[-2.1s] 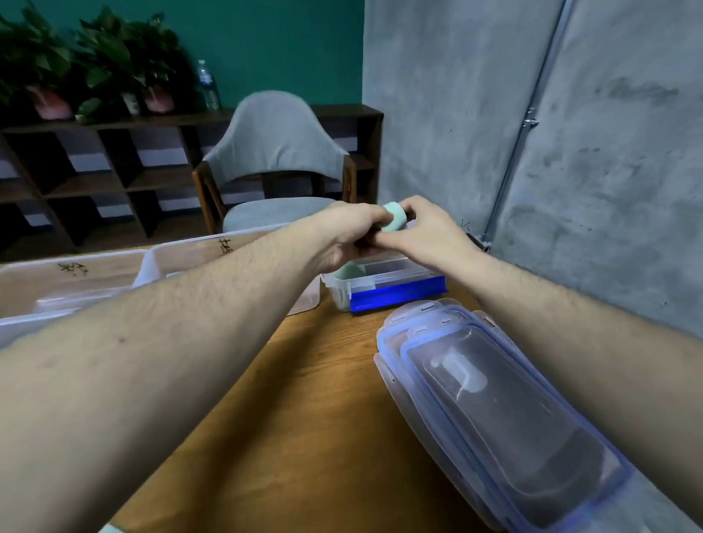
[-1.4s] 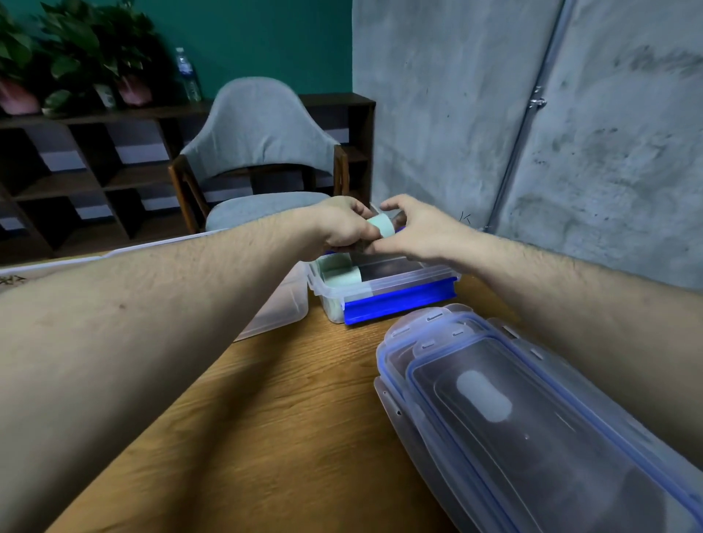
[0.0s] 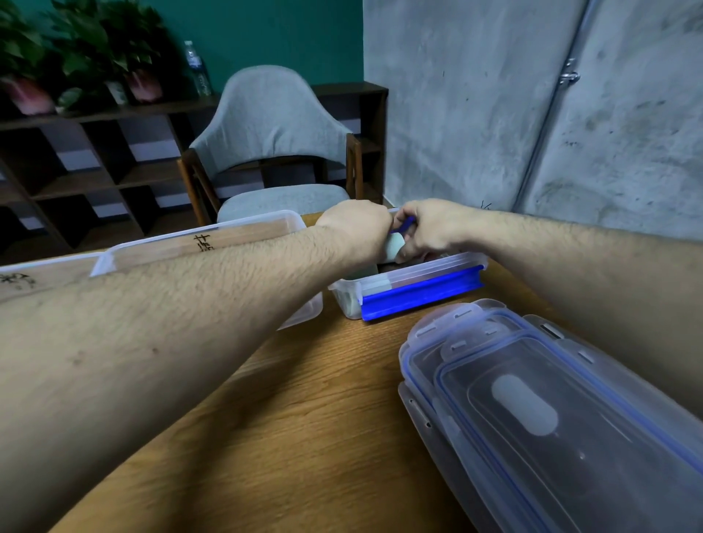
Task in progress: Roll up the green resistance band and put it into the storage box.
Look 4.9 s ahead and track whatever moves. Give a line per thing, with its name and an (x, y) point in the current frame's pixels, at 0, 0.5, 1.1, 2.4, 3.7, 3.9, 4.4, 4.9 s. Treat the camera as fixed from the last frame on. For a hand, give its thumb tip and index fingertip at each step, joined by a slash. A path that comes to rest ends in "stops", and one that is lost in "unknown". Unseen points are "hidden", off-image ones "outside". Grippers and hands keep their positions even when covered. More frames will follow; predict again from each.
left hand: (383, 240)/(385, 225) (383, 240)/(377, 227) (354, 247)/(358, 235) outside outside outside outside outside
right hand: (395, 267)/(392, 233) (412, 246)/(403, 235) (385, 254)/(380, 241) outside outside outside outside outside

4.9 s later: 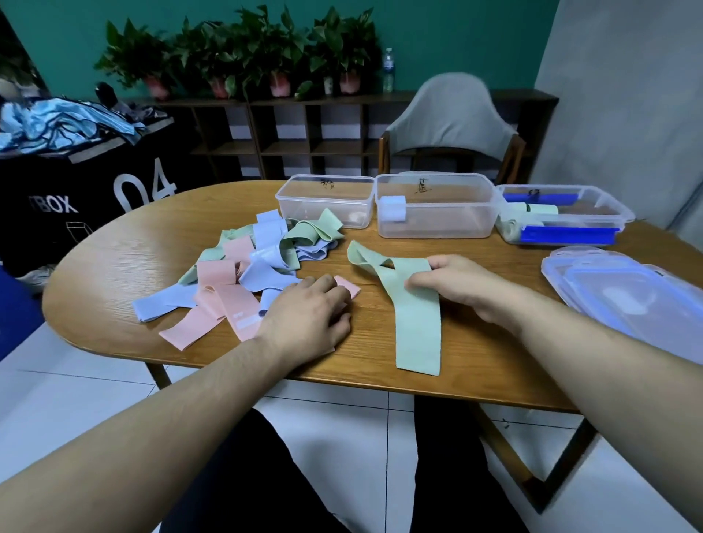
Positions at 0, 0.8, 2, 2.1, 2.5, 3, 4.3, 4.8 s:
green resistance band: (413, 302) (492, 297) (476, 315) (476, 319) (472, 311) (471, 313) (485, 305) (479, 305)
pink resistance band: (345, 288) (316, 318) stops
left hand: (349, 313)/(341, 306) (445, 216)/(464, 241) (472, 235)/(468, 239) (466, 237)/(461, 245) (456, 240)/(457, 228) (451, 260)/(447, 245) (505, 382)/(498, 362) (495, 379)/(484, 359)
right hand: (407, 284)/(406, 283) (478, 281)/(476, 245) (482, 249)/(481, 256) (477, 248)/(476, 257) (470, 250)/(471, 253) (478, 284)/(474, 269) (514, 381)/(497, 355) (504, 382)/(493, 352)

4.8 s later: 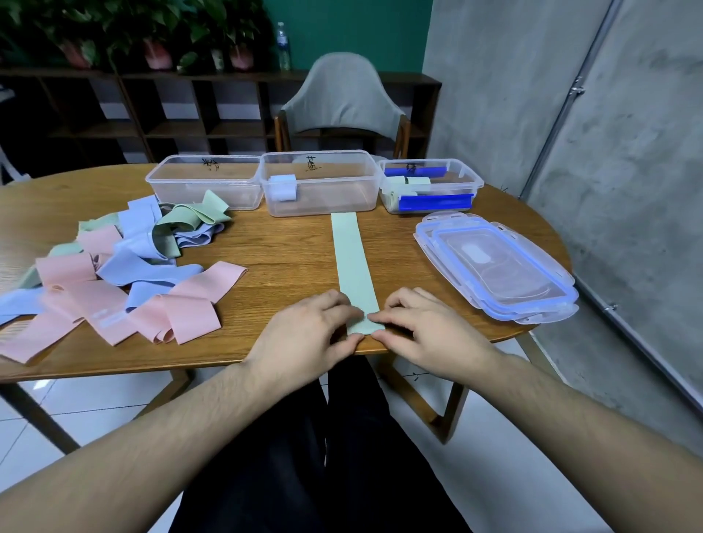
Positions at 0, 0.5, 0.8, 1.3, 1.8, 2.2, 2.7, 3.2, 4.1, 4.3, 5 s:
left hand: (364, 332)/(359, 317) (362, 334)/(357, 327) (358, 331)/(358, 322) (356, 338)/(361, 324) (354, 320)/(359, 317) (357, 327)/(362, 318) (356, 324)/(363, 315) (354, 314)/(362, 309) (350, 315)/(352, 304) (351, 319)/(354, 312) (344, 324)/(348, 314)
right hand: (374, 333)/(367, 310) (374, 330)/(371, 327) (376, 327)/(367, 312) (376, 332)/(365, 322) (375, 325)/(372, 323) (371, 321)/(368, 323) (369, 322)/(366, 315) (372, 313)/(368, 313) (371, 319)/(366, 306) (371, 322)/(366, 315) (370, 325)/(367, 325)

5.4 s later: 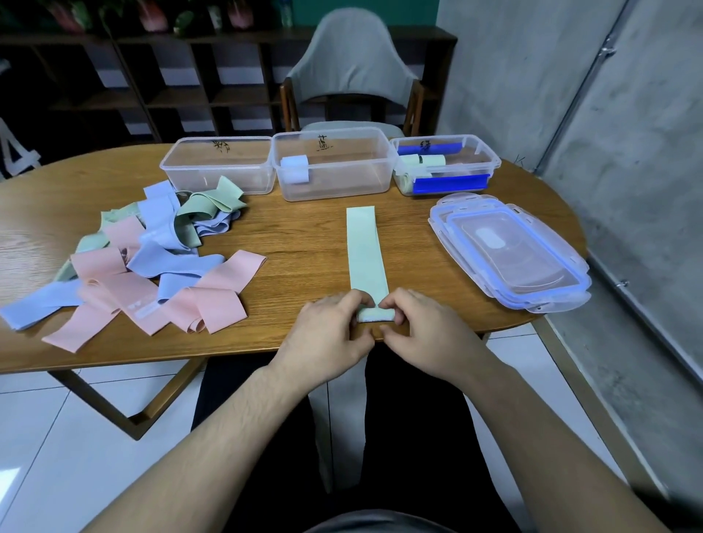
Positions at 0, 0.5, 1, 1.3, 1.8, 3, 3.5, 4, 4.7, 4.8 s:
green resistance band: (367, 266) (364, 262) (361, 259) (363, 256) (364, 250) (368, 265) (366, 260) (366, 258) (366, 259) (367, 264)
left hand: (374, 332)/(372, 308) (375, 309)/(366, 306) (366, 307)/(366, 285) (361, 307)/(363, 296) (364, 292)/(366, 282) (364, 308)/(365, 300) (364, 305)/(365, 287) (362, 297)/(366, 284) (367, 293)/(364, 285) (368, 295)/(367, 289)
right hand: (382, 325)/(381, 309) (383, 319)/(373, 295) (384, 302)/(377, 299) (383, 296)/(375, 294) (380, 303)/(374, 288) (378, 318)/(373, 300) (377, 305)/(373, 294) (378, 310)/(373, 290) (377, 300)/(372, 284) (379, 306)/(374, 292)

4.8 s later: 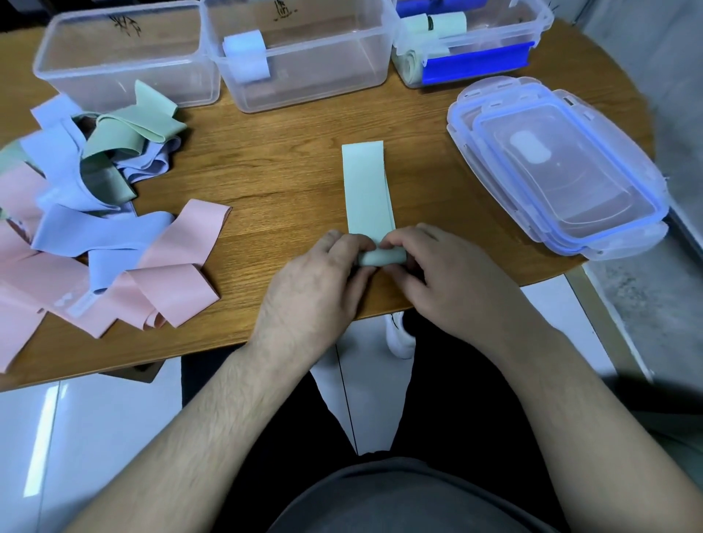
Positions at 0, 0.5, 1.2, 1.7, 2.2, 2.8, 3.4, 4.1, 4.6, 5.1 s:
green resistance band: (370, 212) (373, 240) (372, 235) (372, 232) (372, 227) (378, 242) (376, 243) (377, 236) stops
left hand: (377, 262)/(372, 246) (376, 294)/(374, 274) (371, 286)/(369, 258) (365, 276)/(368, 255) (366, 279)/(372, 245) (376, 288)/(377, 263) (372, 279)/(375, 258) (372, 276)/(372, 250) (373, 267)/(373, 238) (370, 265)/(367, 234)
right hand: (390, 268)/(382, 247) (390, 298)/(381, 273) (389, 288)/(385, 267) (389, 288)/(383, 261) (384, 272)/(374, 243) (393, 289)/(384, 266) (390, 281)/(378, 251) (389, 270)/(385, 245) (390, 267)/(388, 241) (384, 259)/(375, 226)

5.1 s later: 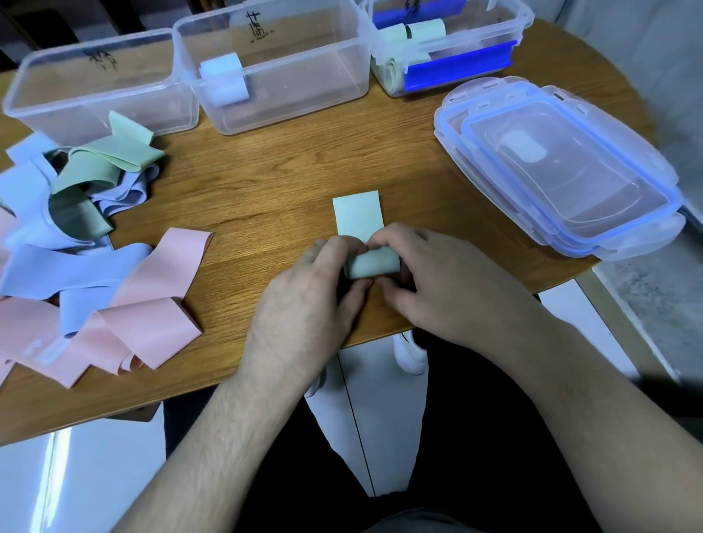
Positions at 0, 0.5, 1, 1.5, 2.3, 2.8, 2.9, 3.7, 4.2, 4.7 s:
green resistance band: (368, 251) (376, 282) (376, 281) (373, 272) (373, 259) (371, 251) (371, 249) (367, 232) (359, 204) (376, 193)
left hand: (364, 284)/(357, 251) (378, 309)/(371, 282) (375, 303)/(373, 272) (368, 304)/(366, 269) (365, 288)/(365, 253) (360, 274)/(360, 236) (360, 275)/(362, 238) (354, 260)/(351, 209) (362, 212)/(348, 181) (378, 197)/(364, 150)
right hand: (378, 276)/(365, 242) (390, 309)/(381, 285) (392, 313)/(386, 283) (383, 294)/(378, 264) (381, 281)/(369, 244) (380, 264)/(374, 236) (379, 261)/(372, 232) (377, 244)/(371, 212) (347, 233)/(380, 198) (361, 241)/(354, 153)

